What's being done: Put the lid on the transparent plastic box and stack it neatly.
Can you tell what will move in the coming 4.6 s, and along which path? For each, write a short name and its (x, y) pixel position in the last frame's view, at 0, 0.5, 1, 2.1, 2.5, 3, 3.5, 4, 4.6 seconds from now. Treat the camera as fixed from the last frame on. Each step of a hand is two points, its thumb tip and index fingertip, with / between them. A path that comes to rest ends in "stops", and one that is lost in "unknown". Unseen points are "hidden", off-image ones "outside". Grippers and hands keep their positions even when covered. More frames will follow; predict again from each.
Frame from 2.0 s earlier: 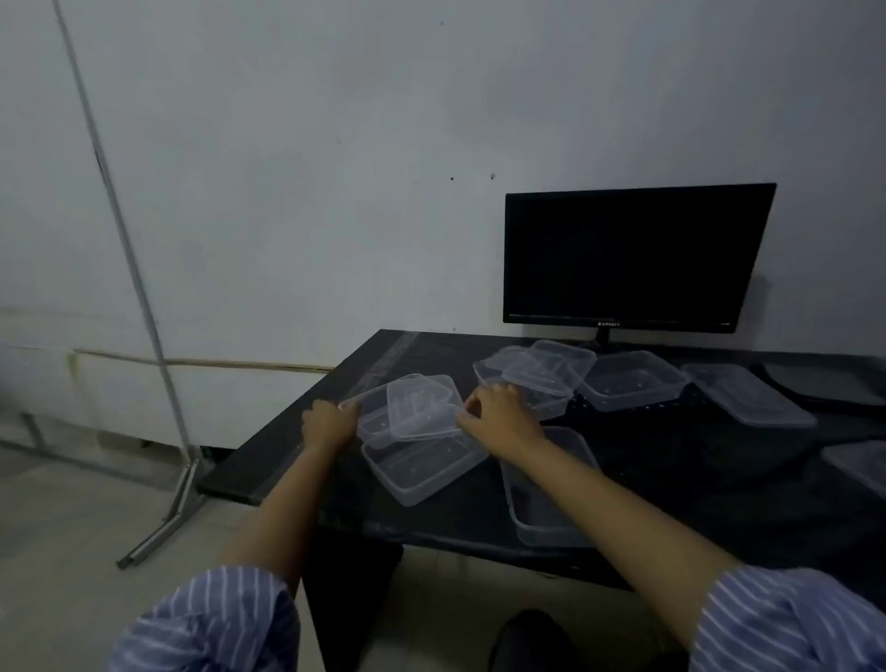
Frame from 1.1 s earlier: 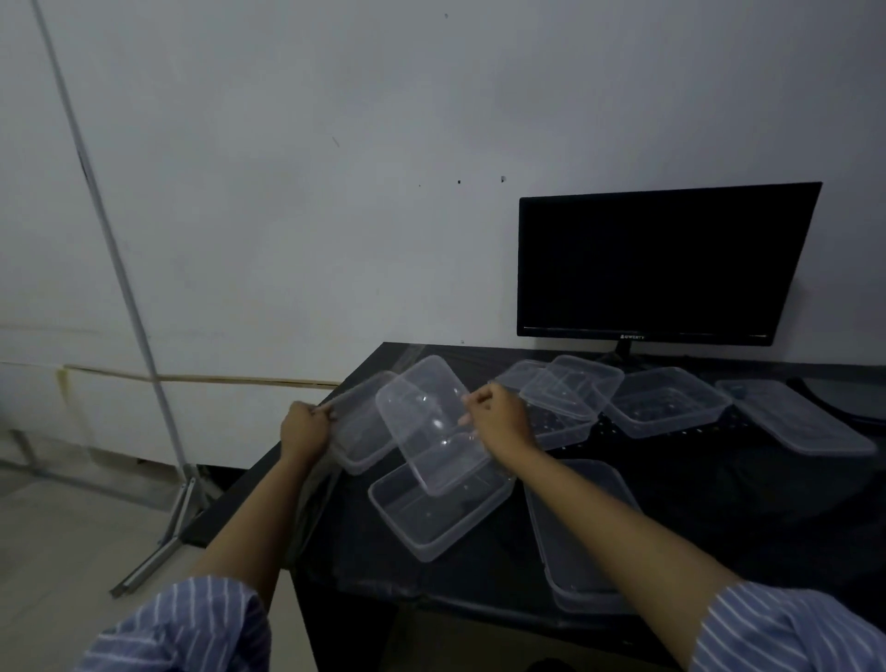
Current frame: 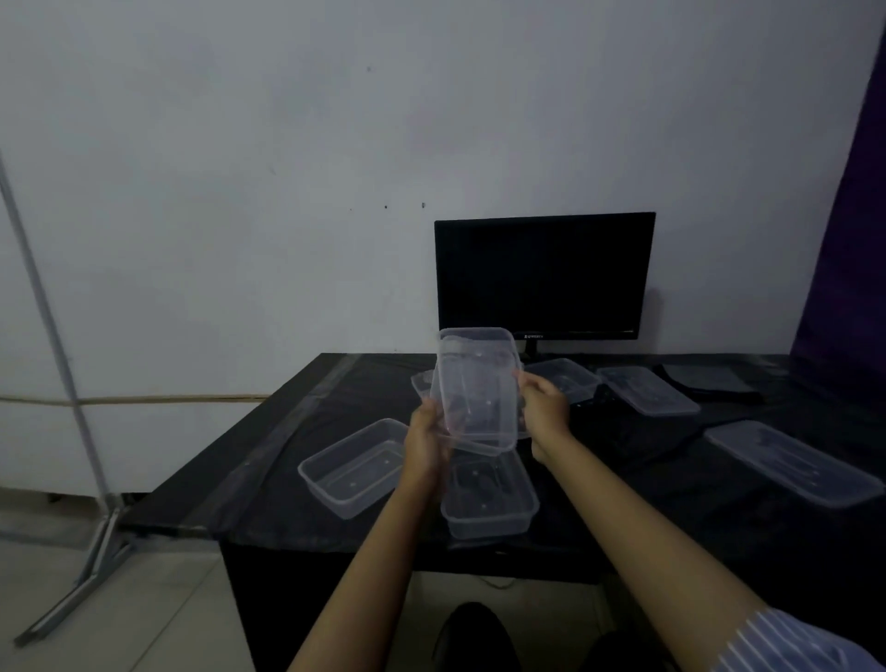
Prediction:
clear plastic box: (475, 402) (497, 381) (494, 378) (487, 430) (488, 440) (482, 407) (447, 378) (371, 387) (283, 425)
clear plastic lid: (479, 388) (495, 373) (492, 373) (487, 425) (487, 435) (482, 404) (448, 373) (372, 381) (285, 413)
left hand: (427, 399)/(457, 397) (460, 395)/(475, 386) (480, 401)/(482, 383) (456, 341)/(470, 380) (462, 344)/(472, 366) (443, 347)/(466, 384) (401, 353)/(426, 408) (330, 369)/(344, 384) (245, 418)/(249, 425)
right hand: (520, 375)/(514, 372) (536, 385)/(533, 375) (532, 371)/(521, 364) (506, 341)/(486, 377) (500, 345)/(483, 375) (518, 336)/(499, 367) (482, 361)/(463, 390) (413, 388)/(415, 400) (327, 415)/(326, 429)

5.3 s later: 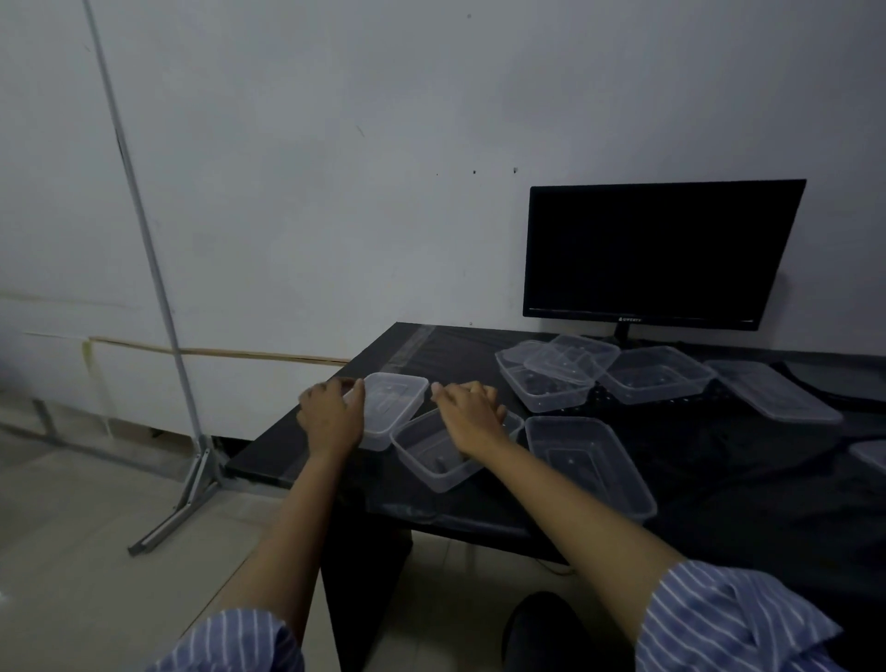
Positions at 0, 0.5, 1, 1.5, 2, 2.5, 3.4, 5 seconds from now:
clear plastic box: (446, 448) (446, 448) (463, 414) (470, 376) (530, 370) (533, 364) (549, 360) (530, 426)
clear plastic lid: (572, 359) (572, 359) (572, 359) (575, 331) (544, 346) (525, 354) (540, 355) (525, 422)
left hand: (358, 380)/(348, 385) (443, 406)/(426, 408) (431, 373)/(416, 387) (423, 364)/(440, 381) (484, 355)/(474, 363) (491, 349)/(479, 349) (526, 369)/(531, 354) (509, 343)/(476, 348)
right hand: (438, 386)/(438, 407) (561, 371)/(559, 378) (592, 360)/(610, 386) (617, 331)/(614, 347) (593, 372)/(573, 370) (577, 376)/(561, 370) (594, 353)/(558, 376) (550, 324)/(531, 372)

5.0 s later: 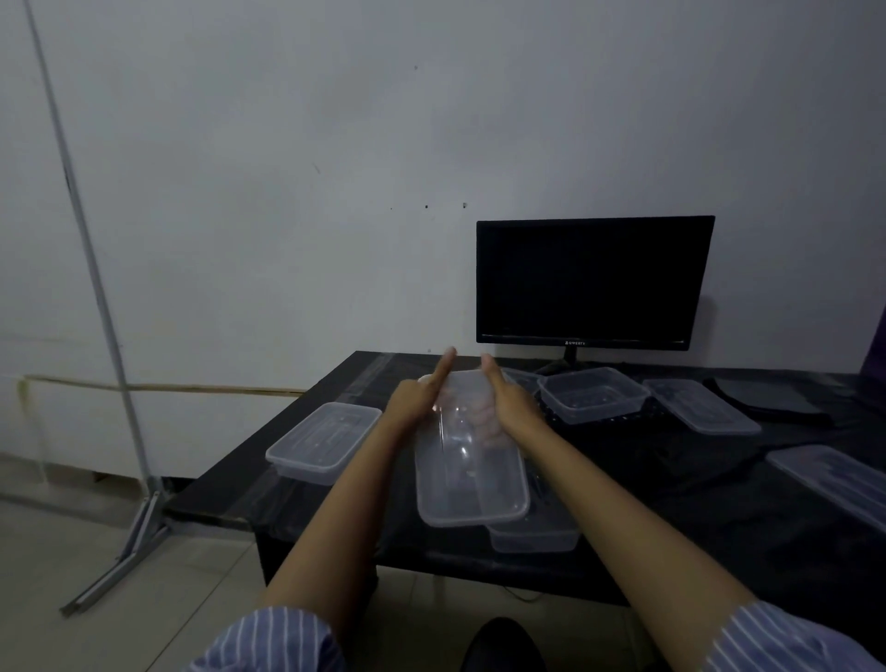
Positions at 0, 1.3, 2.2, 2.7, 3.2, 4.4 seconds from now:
clear plastic box: (469, 450) (403, 385) (330, 421) stops
clear plastic lid: (469, 446) (403, 381) (331, 409) stops
clear plastic box: (536, 520) (536, 520) (536, 520) (536, 520) (536, 520) (701, 458)
left hand: (450, 370)/(423, 376) (363, 359)/(380, 409) (288, 407)/(287, 411) (281, 398)/(271, 398) (454, 406)/(443, 435) (622, 420)/(625, 426)
right hand: (487, 351)/(475, 397) (443, 367)/(428, 410) (358, 422)/(353, 432) (380, 417)/(373, 428) (513, 400)/(507, 418) (746, 421)/(740, 443)

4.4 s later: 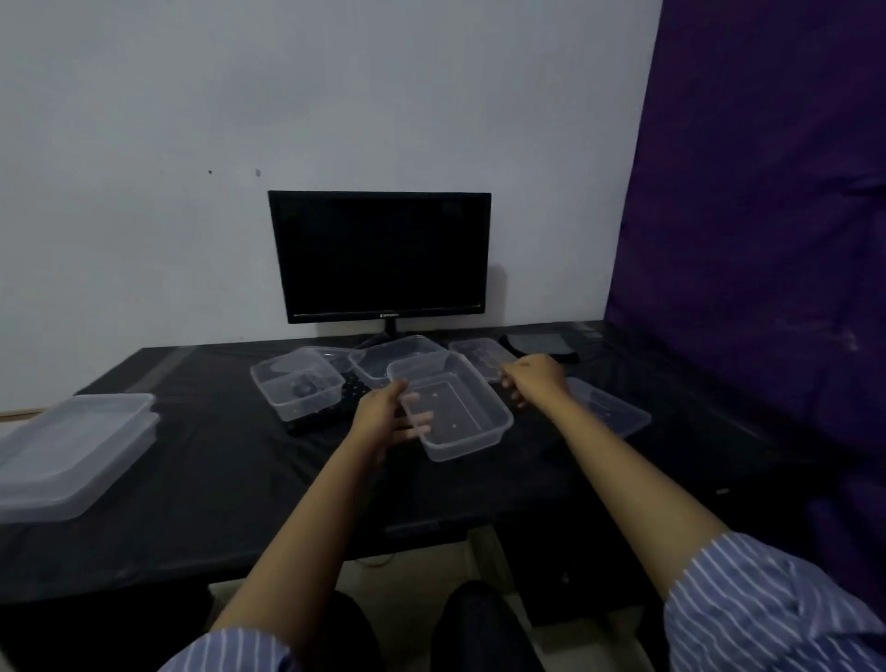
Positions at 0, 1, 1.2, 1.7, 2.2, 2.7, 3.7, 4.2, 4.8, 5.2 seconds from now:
clear plastic box: (448, 405) (499, 400) (474, 390) (401, 384) (388, 380) (400, 377) (402, 427) (414, 394) (370, 364) (346, 370)
clear plastic lid: (609, 407) (596, 393) (566, 355) (430, 364) (387, 370) (399, 371) (401, 422) (413, 391) (369, 360) (345, 364)
left hand: (406, 382)/(414, 387) (458, 377)/(461, 382) (434, 369)/(434, 377) (362, 351)/(380, 361) (356, 341)/(378, 353) (389, 371)/(386, 359) (373, 338)/(376, 361) (382, 361)/(394, 399) (331, 348)/(357, 397) (300, 353)/(328, 390)
right hand: (504, 367)/(501, 386) (611, 374)/(627, 380) (611, 342)/(602, 346) (479, 370)/(460, 364) (437, 371)/(425, 365) (444, 357)/(416, 379) (405, 330)/(398, 383) (446, 323)/(432, 363) (410, 346)/(393, 392) (386, 350)/(389, 373)

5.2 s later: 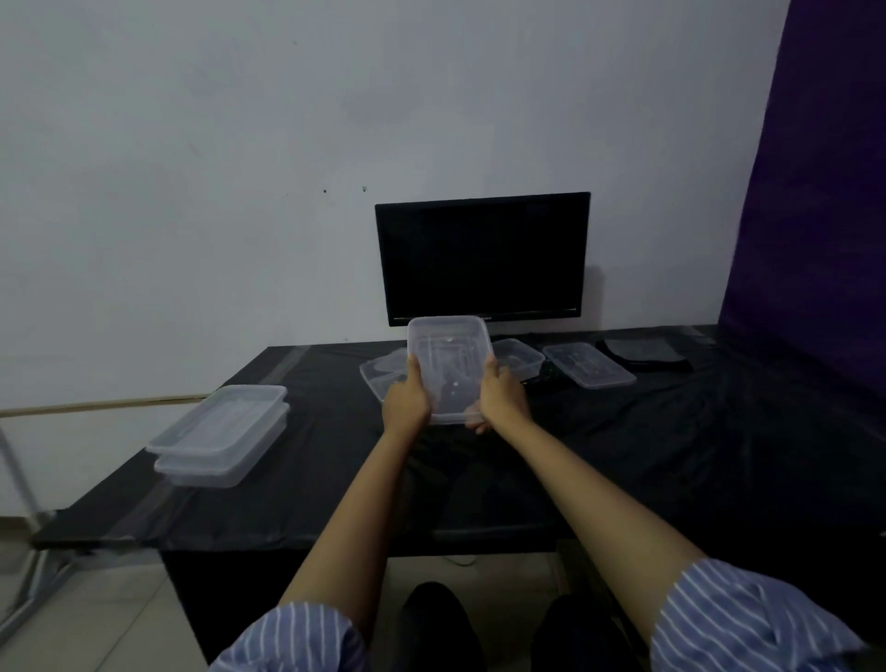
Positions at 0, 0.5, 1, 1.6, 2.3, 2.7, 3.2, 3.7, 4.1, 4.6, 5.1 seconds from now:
clear plastic box: (450, 371) (307, 372) (227, 394) (214, 411) stops
clear plastic lid: (450, 366) (306, 359) (226, 381) (212, 399) stops
clear plastic box: (385, 378) (385, 378) (385, 378) (385, 378) (385, 378) (402, 384) (411, 347) (492, 337) (497, 345) (481, 365) (458, 371)
clear plastic lid: (588, 364) (588, 364) (588, 364) (588, 364) (588, 364) (588, 364) (588, 364) (583, 366) (585, 349) (554, 319) (481, 355)
clear plastic lid: (389, 362) (389, 362) (389, 362) (389, 362) (389, 362) (389, 362) (409, 340) (403, 361) stops
left hand: (411, 354)/(434, 390) (257, 357)/(264, 370) (167, 385)/(175, 390) (160, 385)/(141, 388) (362, 386)/(360, 402) (385, 386)/(381, 410) (381, 348)/(384, 358) (459, 338)/(465, 349) (467, 347)/(465, 348) (455, 354)/(466, 360) (430, 348)/(450, 357)
right hand: (491, 352)/(491, 376) (338, 373)/(337, 378) (258, 405)/(255, 412) (279, 402)/(275, 410) (451, 378)/(439, 383) (500, 366)/(487, 370) (587, 359)/(609, 362) (591, 368)/(629, 378) (592, 366)/(626, 359) (593, 314)/(600, 319) (515, 359)/(505, 358)

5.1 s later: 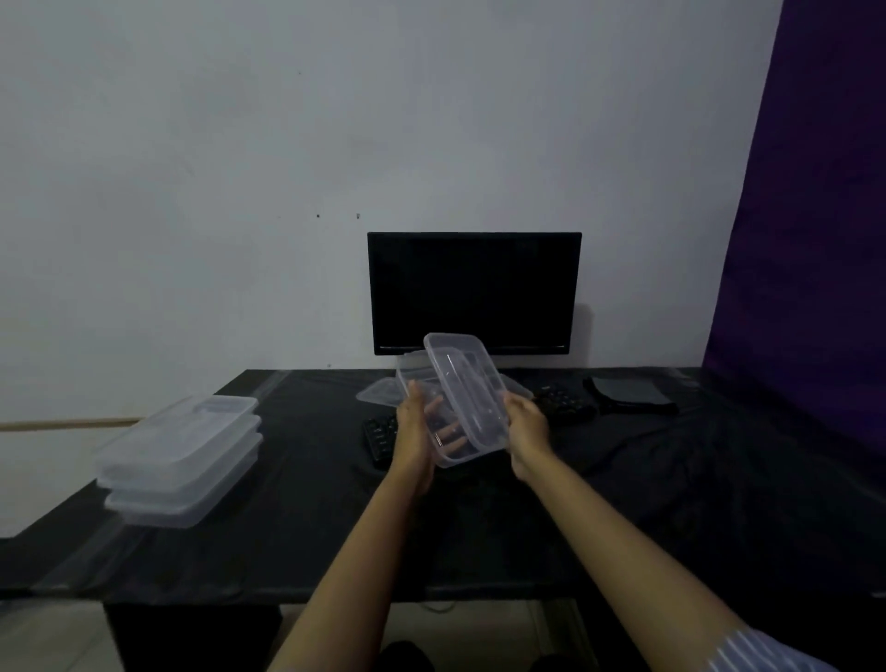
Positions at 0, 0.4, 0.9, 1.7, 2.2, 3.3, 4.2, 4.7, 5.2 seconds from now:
clear plastic box: (446, 409) (442, 403) (457, 406) (460, 460) (471, 477) (452, 409) (361, 392) (200, 397) (178, 418)
clear plastic lid: (469, 391) (443, 397) (457, 401) (462, 458) (473, 475) (453, 406) (359, 380) (203, 380) (178, 403)
left hand: (417, 383)/(438, 392) (448, 381)/(438, 387) (460, 421)/(453, 392) (426, 366)/(433, 387) (431, 387)/(448, 406) (417, 388)/(426, 425) (317, 374)/(313, 391) (125, 368)/(146, 376) (102, 399)/(119, 422)
right hand: (505, 398)/(494, 396) (488, 402)/(480, 400) (502, 385)/(479, 421) (475, 359)/(464, 406) (468, 368)/(463, 419) (505, 360)/(472, 403) (404, 373)/(409, 380) (257, 385)/(247, 398) (230, 404)/(230, 413)

